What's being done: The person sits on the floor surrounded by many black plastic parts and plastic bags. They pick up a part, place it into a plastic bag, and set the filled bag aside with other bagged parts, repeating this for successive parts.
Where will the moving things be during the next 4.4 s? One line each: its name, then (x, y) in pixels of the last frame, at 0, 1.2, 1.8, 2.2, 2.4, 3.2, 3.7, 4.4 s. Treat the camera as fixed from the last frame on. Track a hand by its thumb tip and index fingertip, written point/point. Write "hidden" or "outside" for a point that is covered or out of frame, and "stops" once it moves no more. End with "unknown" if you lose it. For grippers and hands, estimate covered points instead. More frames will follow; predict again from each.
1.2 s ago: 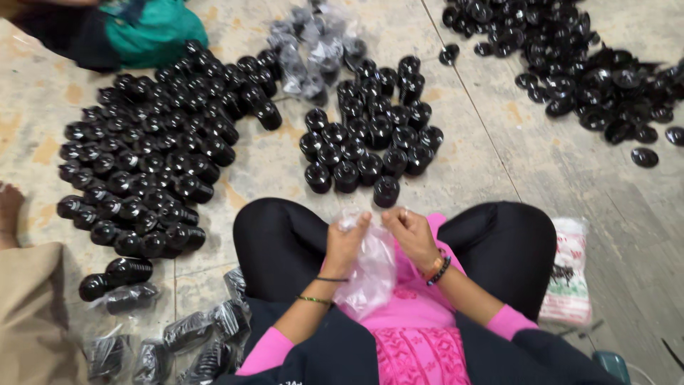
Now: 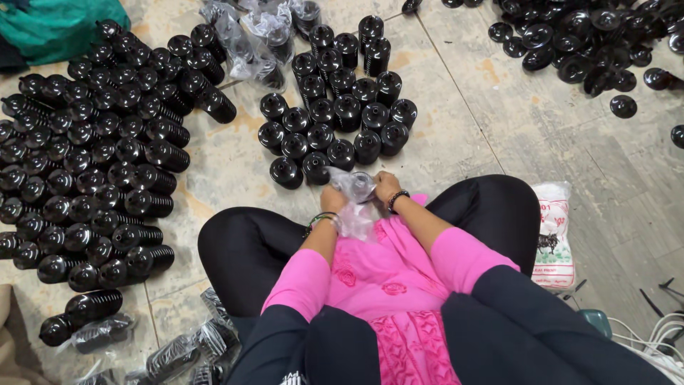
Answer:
black ribbed plastic part: (361, 188) (362, 242) (369, 243) (366, 239) (367, 239) (360, 211) (371, 237) (364, 207)
clear plastic bag: (355, 207) (320, 269) (337, 258) (330, 264) (325, 250) (337, 254) (333, 262) (346, 249)
left hand: (347, 182)/(346, 180) (335, 236)/(353, 229) (357, 225)/(353, 220) (359, 225)/(357, 227) (357, 228)/(355, 220) (351, 209)/(345, 208) (367, 219)/(367, 209) (356, 207)/(357, 212)
right hand: (366, 174)/(369, 173) (374, 240)/(370, 234) (364, 230)/(365, 222) (369, 234)/(369, 228) (367, 225)/(369, 223) (373, 203)/(374, 202) (368, 213)/(370, 211) (366, 217)/(366, 212)

